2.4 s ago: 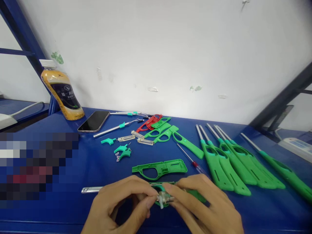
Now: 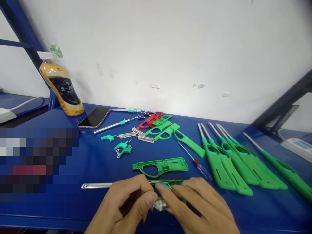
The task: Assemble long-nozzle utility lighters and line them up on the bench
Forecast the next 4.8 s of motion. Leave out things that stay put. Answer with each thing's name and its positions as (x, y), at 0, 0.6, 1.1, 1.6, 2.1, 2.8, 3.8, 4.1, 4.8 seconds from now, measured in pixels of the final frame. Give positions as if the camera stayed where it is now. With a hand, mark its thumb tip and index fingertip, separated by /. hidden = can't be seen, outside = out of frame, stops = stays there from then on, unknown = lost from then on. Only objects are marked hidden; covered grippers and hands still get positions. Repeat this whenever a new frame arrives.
green long-nozzle lighter body: (157, 184) (157, 184) (163, 190) (166, 191) (170, 195) stops
clear lighter gas tank: (163, 204) (171, 193) (192, 185) (199, 204) (205, 208) (192, 179) (189, 185) (189, 185) (185, 185)
right hand: (172, 201)/(158, 187) (180, 190)/(169, 186) (182, 182)/(182, 188) (186, 185)/(191, 201) (186, 186)/(195, 203) (192, 183)/(183, 176) (188, 188)/(176, 181) stops

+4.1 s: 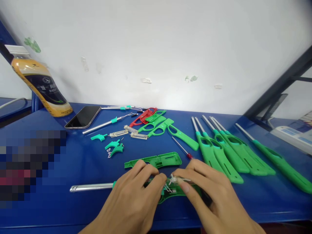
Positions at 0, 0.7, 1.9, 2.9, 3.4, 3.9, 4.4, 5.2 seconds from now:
left hand: (154, 181)/(163, 186) (154, 182)/(165, 186) (158, 179)/(165, 183) (163, 179)/(167, 184) (160, 179)/(166, 182) (154, 179)/(165, 181) stops
right hand: (179, 183)/(167, 176) (179, 184)/(166, 177) (180, 183)/(169, 177) (178, 179)/(172, 178) (181, 178)/(174, 177) (180, 182)/(172, 179) (179, 183)/(171, 180) (180, 179)/(174, 178)

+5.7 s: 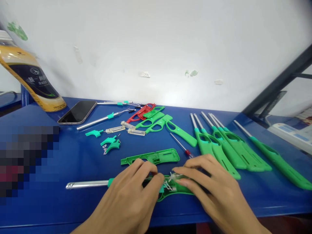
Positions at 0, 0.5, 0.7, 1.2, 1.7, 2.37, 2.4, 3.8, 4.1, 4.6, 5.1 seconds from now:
green long-nozzle lighter body: (163, 189) (165, 187) (165, 187) (165, 186) (165, 186) (161, 182) (161, 182) (160, 186) (160, 184) (160, 184) (157, 183)
green lighter cover half: (183, 134) (183, 134) (183, 134) (183, 134) (183, 134) (183, 134) (183, 134) (183, 134) (183, 134) (183, 133) (188, 124)
hollow green lighter shell half: (153, 157) (153, 157) (153, 157) (153, 157) (153, 157) (153, 157) (153, 157) (152, 160) (152, 160) (153, 164) (153, 164)
left hand: (150, 181)/(161, 184) (167, 192)/(165, 186) (168, 194)/(165, 187) (166, 191)/(165, 185) (166, 190)/(164, 185) (165, 191)/(165, 189) (165, 192)/(165, 189) (161, 198)/(168, 186) (154, 196)/(165, 188) (162, 199)/(165, 186) (157, 197)/(166, 180)
right hand: (181, 176)/(173, 171) (181, 179)/(173, 178) (181, 179)/(172, 178) (182, 179)/(173, 176) (181, 181)/(172, 178) (182, 181)/(173, 183) (182, 181)/(172, 182) (171, 164)/(161, 156) (174, 161)/(161, 151) (184, 141)/(178, 132) (190, 133)/(181, 120)

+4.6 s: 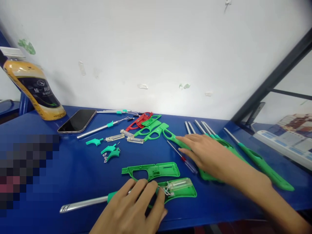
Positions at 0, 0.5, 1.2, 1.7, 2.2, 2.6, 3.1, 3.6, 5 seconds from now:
green long-nozzle lighter body: (160, 190) (157, 189) (151, 193) (152, 195) (152, 195) (153, 200) (153, 200) (156, 200) (164, 200)
green lighter cover half: (179, 141) (184, 132) (171, 190) (168, 192) (166, 193) (168, 199) (169, 198) (175, 197) (182, 198)
left hand: (162, 205)/(165, 192) (158, 201)/(165, 186) (133, 183)/(145, 178) (117, 194)/(140, 188) (119, 191)/(137, 198) (121, 194)/(140, 201) (119, 199)/(137, 205) (122, 195)/(145, 188) (131, 205)/(152, 189)
right hand: (180, 149)/(175, 140) (186, 141)/(178, 128) (180, 200)/(171, 191) (176, 201)/(171, 196) (180, 197)/(166, 195) (180, 200)/(165, 195) (180, 202)/(165, 190) (180, 202)/(176, 187) (180, 207)/(173, 195)

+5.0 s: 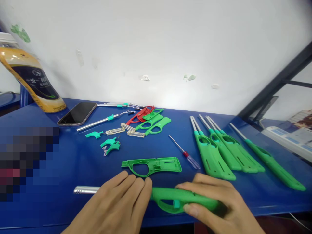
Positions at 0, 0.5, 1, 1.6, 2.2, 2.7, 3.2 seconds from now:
green long-nozzle lighter body: (163, 196) (154, 192) (154, 190) (149, 182) (157, 187) (158, 188) (158, 189)
green lighter cover half: (183, 196) (169, 199) (167, 198) (163, 190) (171, 193) (174, 194) (174, 195)
left hand: (129, 199)/(152, 184) (133, 202)/(146, 189) (138, 198)/(149, 180) (123, 186)/(144, 173) (141, 195)/(154, 175) (149, 196)/(156, 179) (149, 195)/(158, 180)
right hand: (181, 203)/(174, 190) (180, 198)/(169, 188) (178, 194)/(172, 185) (176, 191)/(172, 178) (187, 194)/(177, 182) (184, 200)/(177, 186) (185, 199)/(178, 189)

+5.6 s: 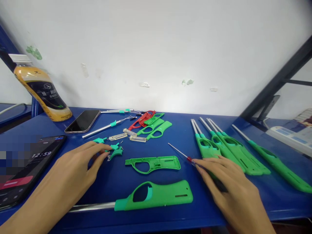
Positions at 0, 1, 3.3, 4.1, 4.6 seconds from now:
green long-nozzle lighter body: (144, 198) (144, 198) (144, 198) (134, 199) (133, 200)
red and clear handled screwdriver: (188, 159) (205, 164) hidden hidden (219, 180)
right hand: (200, 170)/(194, 162) (218, 170)/(211, 167) unknown

